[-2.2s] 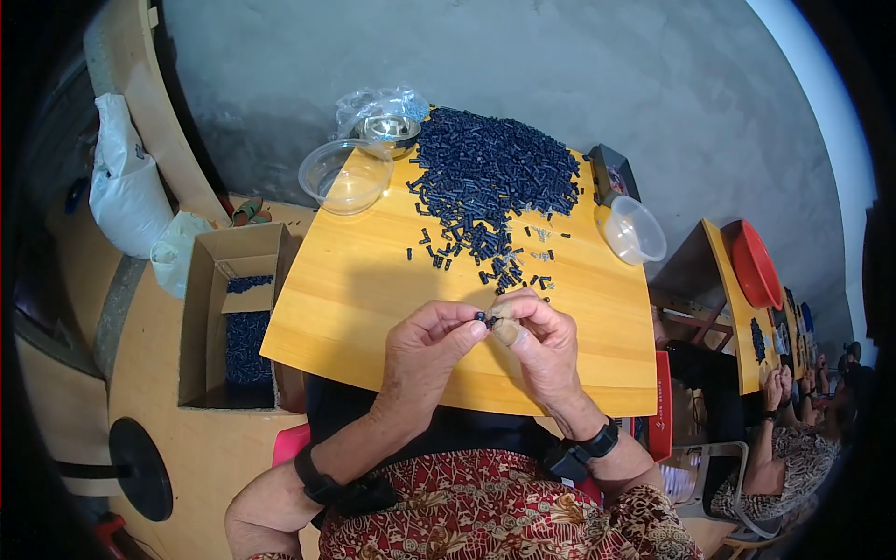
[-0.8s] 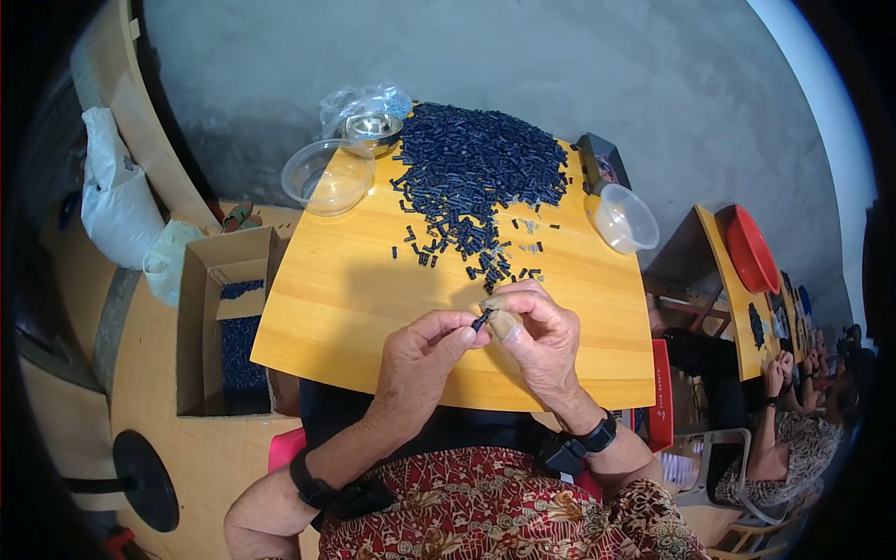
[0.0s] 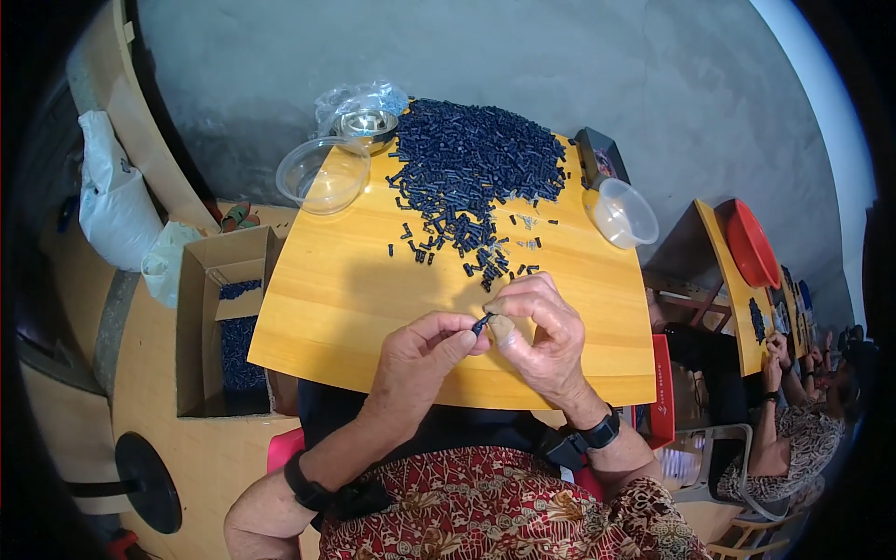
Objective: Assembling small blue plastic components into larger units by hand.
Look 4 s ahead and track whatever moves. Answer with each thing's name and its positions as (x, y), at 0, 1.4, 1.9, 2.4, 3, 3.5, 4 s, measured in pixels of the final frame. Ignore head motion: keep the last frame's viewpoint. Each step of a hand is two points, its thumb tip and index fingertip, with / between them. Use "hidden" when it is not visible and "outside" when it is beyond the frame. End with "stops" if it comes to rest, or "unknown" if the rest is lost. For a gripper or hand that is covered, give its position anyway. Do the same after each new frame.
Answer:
right hand: (500, 322)/(499, 311) (490, 339)/(491, 330) (479, 351)/(483, 325) (476, 350)/(481, 325) (473, 349)/(484, 319) (484, 343)/(486, 330) (475, 348)/(483, 320)

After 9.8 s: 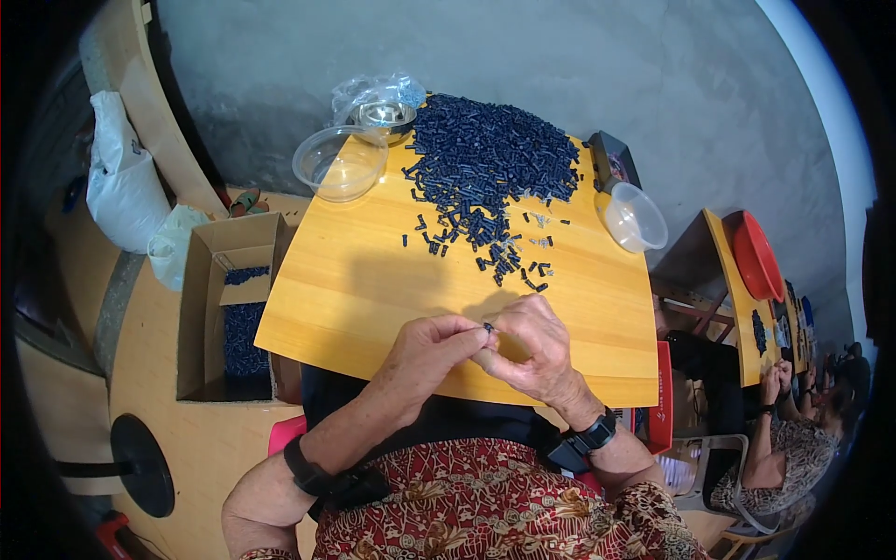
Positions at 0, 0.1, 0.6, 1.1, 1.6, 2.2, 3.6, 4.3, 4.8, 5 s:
small blue plastic component: (489, 328) (489, 329) (490, 332) (491, 335) (492, 329) (484, 330) (487, 330) (459, 329) stops
left hand: (485, 333)/(494, 340) (483, 331)/(493, 340) (484, 331)/(495, 339) (480, 330)/(491, 341) (478, 325)/(486, 334) (472, 321)/(478, 332) (477, 334)/(480, 337) (453, 331)/(458, 330) (447, 321)/(449, 318) (455, 324)/(456, 323)
right hand: (482, 345)/(495, 328) (482, 344)/(494, 327) (483, 345)/(496, 326) (485, 344)/(498, 330) (487, 341)/(499, 329) (484, 341)/(496, 324) (494, 338)/(500, 330) (473, 337)/(472, 324) (458, 346)/(467, 324) (456, 345)/(466, 326)

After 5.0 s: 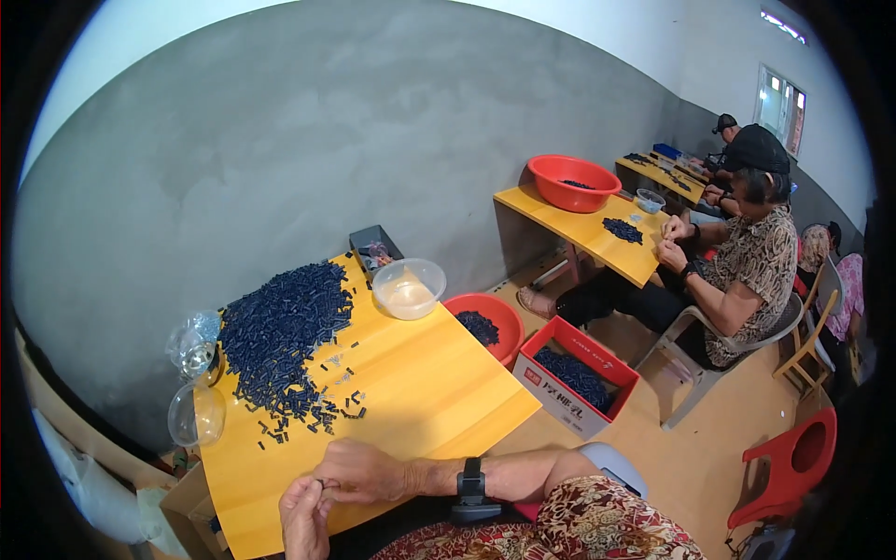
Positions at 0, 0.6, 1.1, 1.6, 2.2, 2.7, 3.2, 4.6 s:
small blue plastic component: (318, 483) (278, 480) (239, 497) (204, 512) (149, 488) (153, 525) outside hidden
left hand: (316, 483)/(322, 480) (274, 479)/(276, 466) (236, 501)/(233, 484) (197, 516)/(196, 498) (141, 489)/(140, 476) (145, 527)/(145, 511) outside/(147, 546) (188, 534)/(186, 526)
right hand: (331, 494)/(325, 479) (346, 473)/(335, 467) stops

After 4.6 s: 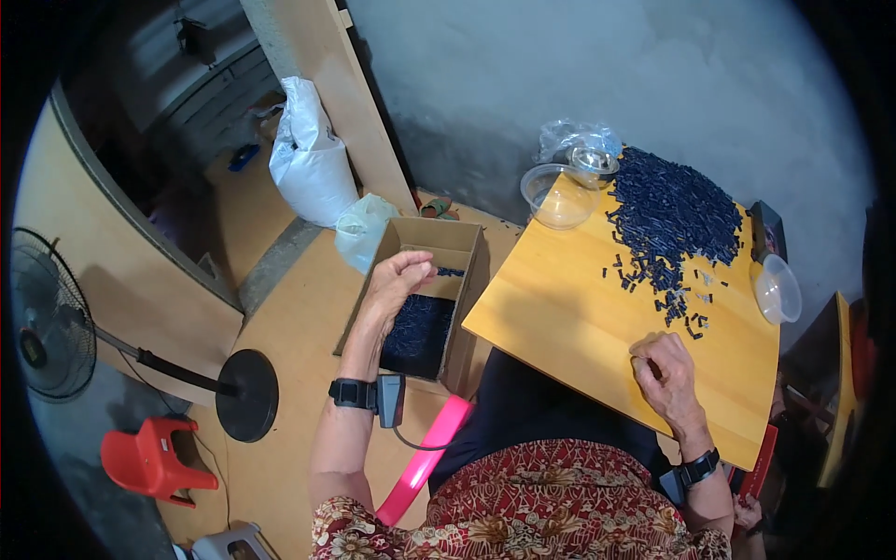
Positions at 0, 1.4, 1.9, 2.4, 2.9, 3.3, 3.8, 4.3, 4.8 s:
left hand: (427, 263)/(429, 255) (532, 324)/(540, 315) (583, 340)/(589, 337) (582, 341)/(585, 339) (585, 342)/(585, 340) (582, 340)/(585, 340) (582, 340)/(587, 340) (581, 340)/(585, 338) (602, 335)/(607, 334)
right hand: (644, 361)/(644, 357) (636, 366)/(638, 360) (684, 338)/(684, 334) (653, 277)/(659, 253) (652, 318)/(659, 283) unknown

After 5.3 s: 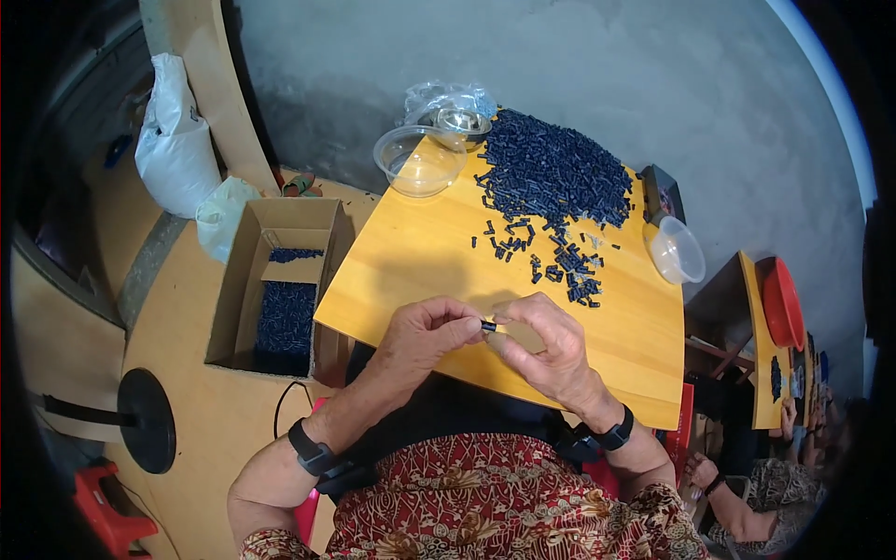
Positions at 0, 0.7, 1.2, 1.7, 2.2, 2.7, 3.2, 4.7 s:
small blue plastic component: (489, 326) (484, 332) (476, 337) (479, 334) (481, 340) (478, 340) (467, 319) (459, 311)
small blue plastic insert: hidden hidden hidden hidden hidden hidden (490, 233) (470, 320)
left hand: (476, 326)/(479, 319) (476, 328)/(481, 320) (473, 322)/(476, 313) (476, 332)/(475, 310) (480, 337)/(476, 314) (477, 337)/(474, 311) (465, 324)/(462, 305) (463, 316)/(459, 296)
right hand: (500, 337)/(506, 318) (493, 347)/(496, 335) (483, 348)/(490, 325) (483, 346)/(493, 328) (483, 349)/(493, 331) (482, 349)/(486, 331) (491, 236)/(489, 234) (480, 327)/(480, 315)

